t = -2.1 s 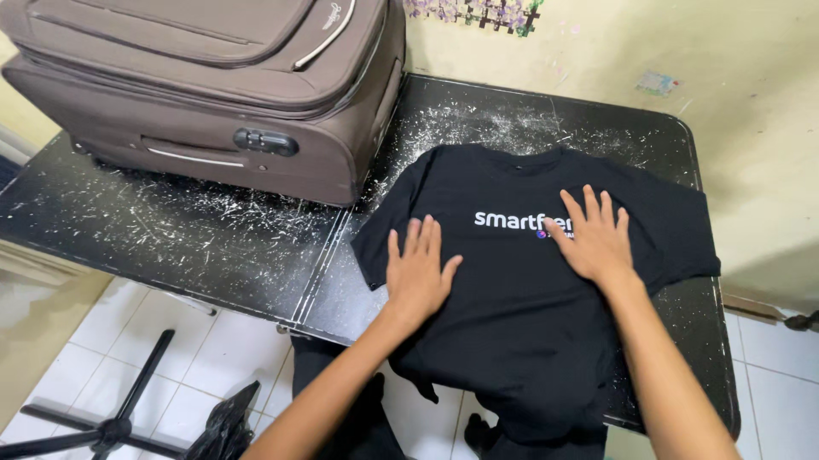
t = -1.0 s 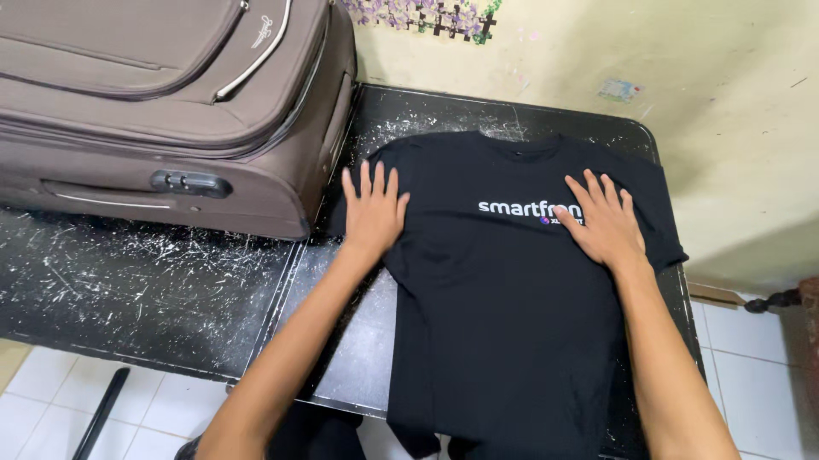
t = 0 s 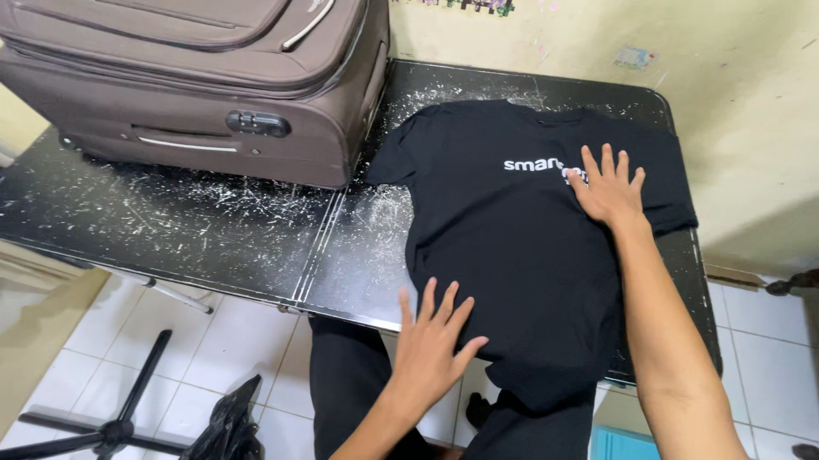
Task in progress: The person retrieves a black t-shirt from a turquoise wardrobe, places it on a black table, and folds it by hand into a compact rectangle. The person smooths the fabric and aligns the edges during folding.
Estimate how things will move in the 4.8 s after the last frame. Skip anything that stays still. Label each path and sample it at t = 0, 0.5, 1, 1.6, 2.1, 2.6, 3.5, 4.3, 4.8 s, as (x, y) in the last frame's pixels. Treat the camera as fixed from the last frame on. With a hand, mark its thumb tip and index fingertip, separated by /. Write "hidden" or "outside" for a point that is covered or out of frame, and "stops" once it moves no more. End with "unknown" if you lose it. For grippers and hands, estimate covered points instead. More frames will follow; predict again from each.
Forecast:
black t-shirt with smartfren logo: (525, 240) (525, 240) (526, 232) (544, 245) (541, 239) (529, 245) (536, 233) (533, 231) (529, 232)
left hand: (483, 339)/(469, 297) (416, 347)/(410, 336) (483, 292)/(478, 253) (484, 295)/(479, 254) (485, 309)/(475, 264) (453, 196)/(440, 179) (426, 102)/(415, 90) (412, 100)/(405, 90) (421, 136)/(395, 113)
right hand: (570, 175)/(588, 149) (569, 176)/(603, 140) (528, 364)/(534, 344) (766, 459)/outside (547, 263)/(568, 215) (548, 206)/(564, 176) (553, 198)/(569, 169) stops

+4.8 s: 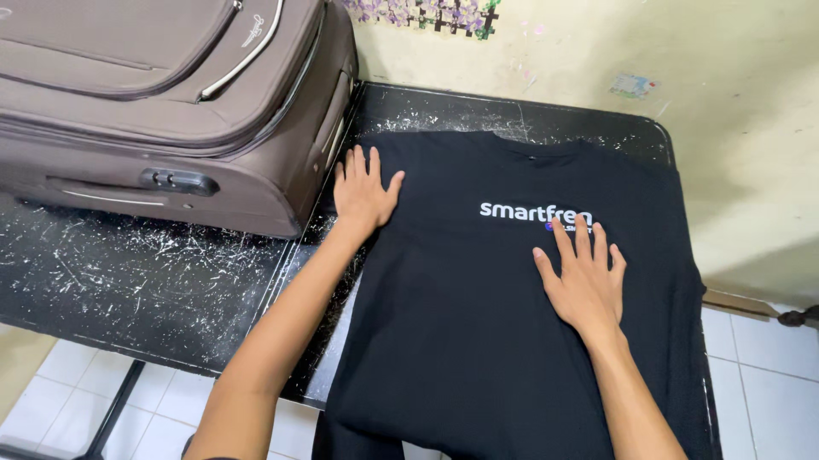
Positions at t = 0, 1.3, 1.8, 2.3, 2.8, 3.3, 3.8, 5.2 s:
black t-shirt with smartfren logo: (514, 287) (510, 299) (511, 302) (520, 308) (516, 303) (516, 300) (518, 297) (516, 292)
left hand: (397, 175)/(368, 149) (434, 238)/(412, 197) (430, 239)/(410, 197) (437, 252)/(412, 207) (488, 374)/(466, 309) (463, 391)/(448, 328) (461, 384)/(446, 324) (460, 381)/(446, 323)
right hand: (540, 254)/(558, 219) (541, 278)/(561, 239) (558, 425)/(584, 376) outside/(590, 428) (604, 368)/(639, 328) (678, 449)/(732, 447) outside outside

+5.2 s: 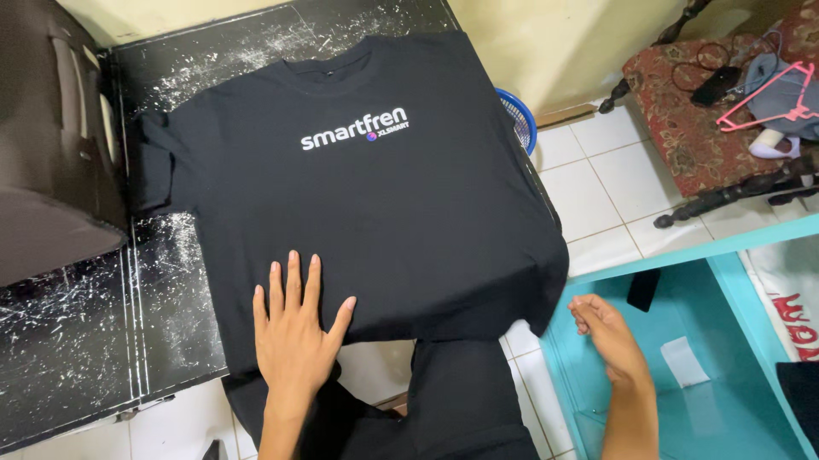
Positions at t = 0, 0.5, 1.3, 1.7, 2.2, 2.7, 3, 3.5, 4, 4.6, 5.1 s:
left hand: (350, 300)/(312, 258) (349, 303)/(310, 260) (290, 233)/(254, 198) (213, 134)/(165, 113) (207, 122)/(170, 102) (264, 229)/(227, 190) (254, 235)/(217, 199) (246, 245)/(211, 207) (238, 299)/(193, 268) (276, 174)/(249, 146) (237, 124)/(198, 102)
right hand: (577, 298)/(570, 304) (476, 200)/(486, 159) (445, 125)/(463, 85) (442, 127)/(461, 88) (443, 124)/(460, 85) (446, 128)/(467, 89) (442, 136)/(459, 94) (423, 177)/(436, 134) (432, 226)/(446, 178) (354, 168)/(364, 124) (348, 149)/(359, 110)

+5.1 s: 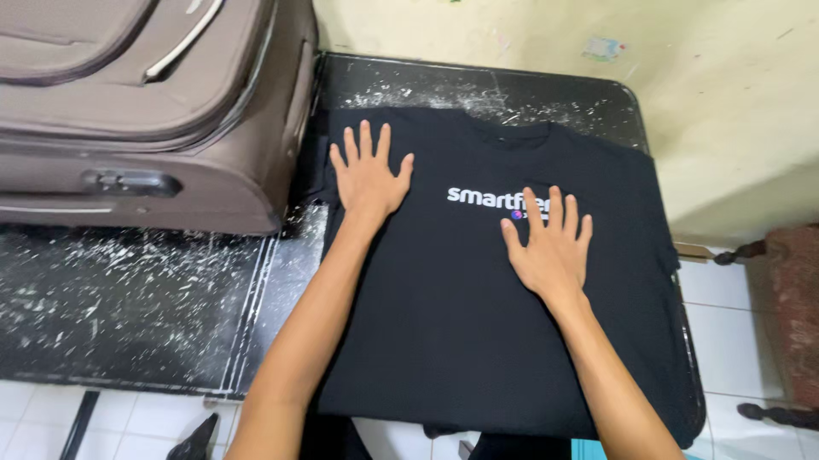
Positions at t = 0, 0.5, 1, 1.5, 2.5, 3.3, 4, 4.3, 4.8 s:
left hand: (409, 159)/(383, 126) (409, 157)/(381, 124) (408, 157)/(380, 125) (417, 148)/(394, 125) outside outside (429, 244)/(456, 217) (328, 172)/(330, 146) (330, 147)/(326, 132)
right hand: (505, 225)/(528, 192) (564, 166)/(593, 137) (561, 159)/(590, 131) (547, 213)/(566, 177) (553, 217)/(569, 185) (551, 221)/(565, 189) (545, 220)/(560, 189) stops

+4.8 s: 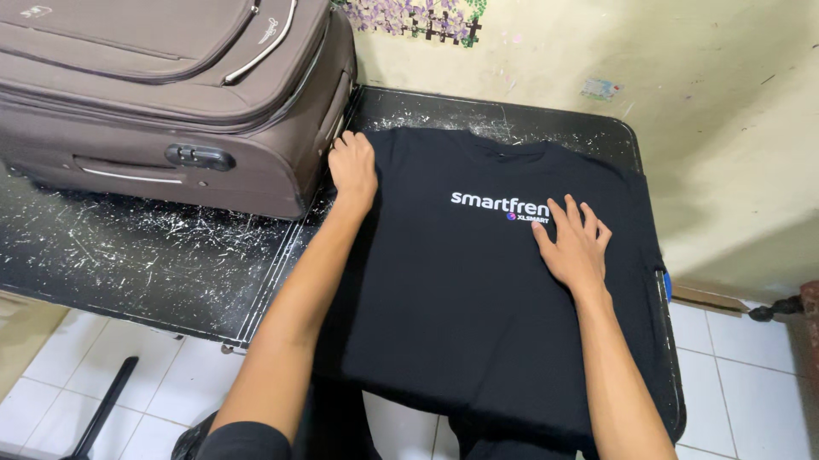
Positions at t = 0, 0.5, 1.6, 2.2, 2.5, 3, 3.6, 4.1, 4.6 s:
black t-shirt with smartfren logo: (493, 275) (494, 280) (505, 279) (510, 281) (511, 282) (519, 280) (522, 281) (519, 282) (512, 281)
left hand: (359, 159)/(357, 147) (466, 146)/(454, 126) (408, 216)/(405, 195) (370, 217)/(375, 201) (378, 211)/(376, 196) (375, 211)/(375, 196) (373, 209)/(368, 193) (396, 225)/(402, 198) (350, 266)/(333, 244)
right hand: (535, 226)/(551, 201) (535, 227)/(550, 202) (538, 231)/(549, 210) (538, 231)/(546, 210) (536, 232)/(545, 210) (446, 166)/(456, 150) (394, 137)/(402, 135) (413, 190)/(413, 161) (416, 180)/(421, 154)

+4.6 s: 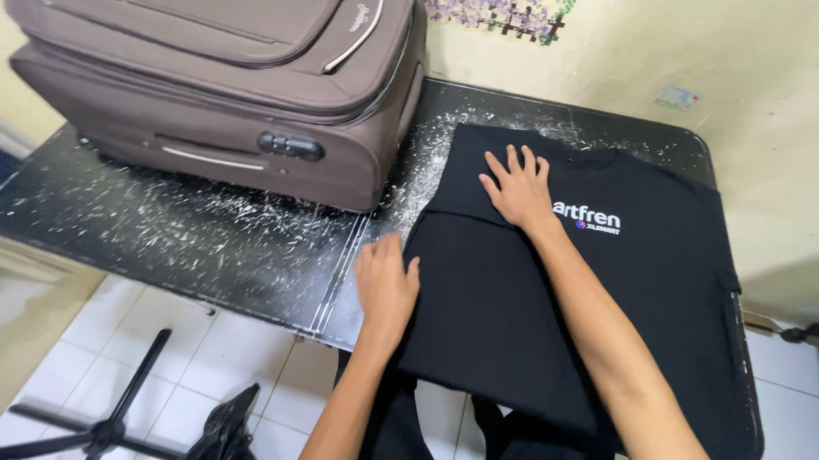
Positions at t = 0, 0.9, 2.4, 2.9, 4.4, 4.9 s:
left hand: (415, 263)/(399, 240) (404, 348)/(386, 327) (404, 376)/(374, 362) (393, 381)/(390, 387) (439, 406)/(423, 396) (429, 384)/(424, 382)
right hand: (481, 179)/(487, 152) (464, 219)/(459, 195) (443, 236)/(443, 228) (458, 229)/(451, 230) (475, 208)/(465, 206) (465, 217)/(466, 201)

